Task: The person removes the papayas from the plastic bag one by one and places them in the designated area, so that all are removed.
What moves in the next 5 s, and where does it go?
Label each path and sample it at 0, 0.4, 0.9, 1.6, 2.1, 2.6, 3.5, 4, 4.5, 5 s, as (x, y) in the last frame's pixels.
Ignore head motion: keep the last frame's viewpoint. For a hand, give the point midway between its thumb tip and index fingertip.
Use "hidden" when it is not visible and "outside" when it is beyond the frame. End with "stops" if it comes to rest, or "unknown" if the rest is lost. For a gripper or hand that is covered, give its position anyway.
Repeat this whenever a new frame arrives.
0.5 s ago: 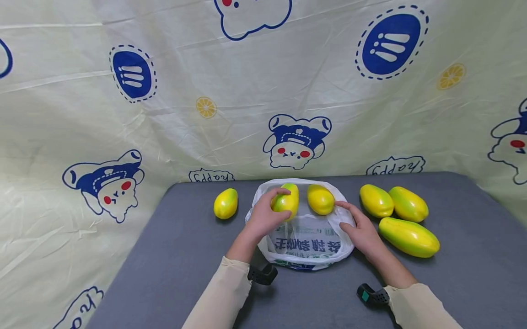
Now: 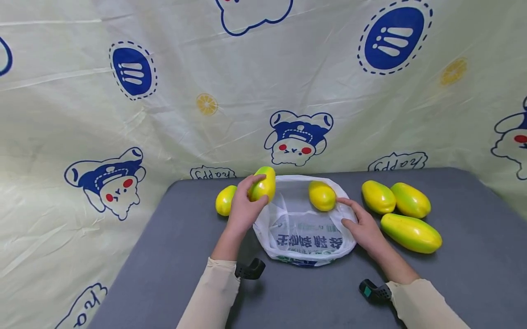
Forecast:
yellow papaya with green tip: (263, 186) (253, 188) (248, 191) (241, 197) (240, 198) stops
yellow papaya: (226, 200) (226, 200) (224, 199) (218, 197) (217, 196) stops
left hand: (276, 187) (267, 186) (260, 190) (254, 196) (251, 195) (250, 192) (279, 190) (305, 206) (318, 198) (330, 193)

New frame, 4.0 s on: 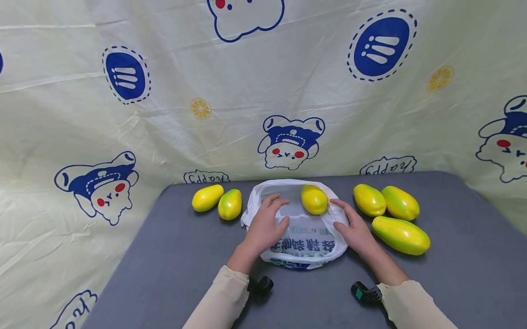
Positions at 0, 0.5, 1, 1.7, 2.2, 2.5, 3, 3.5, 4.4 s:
yellow papaya: (315, 199) (315, 199) (314, 199) (315, 201) (314, 202) (315, 202) (314, 203) (306, 201) (251, 217)
left hand: (298, 208) (310, 201) (323, 196) (328, 194) (324, 197) (324, 198) (324, 199) (316, 197) (260, 213)

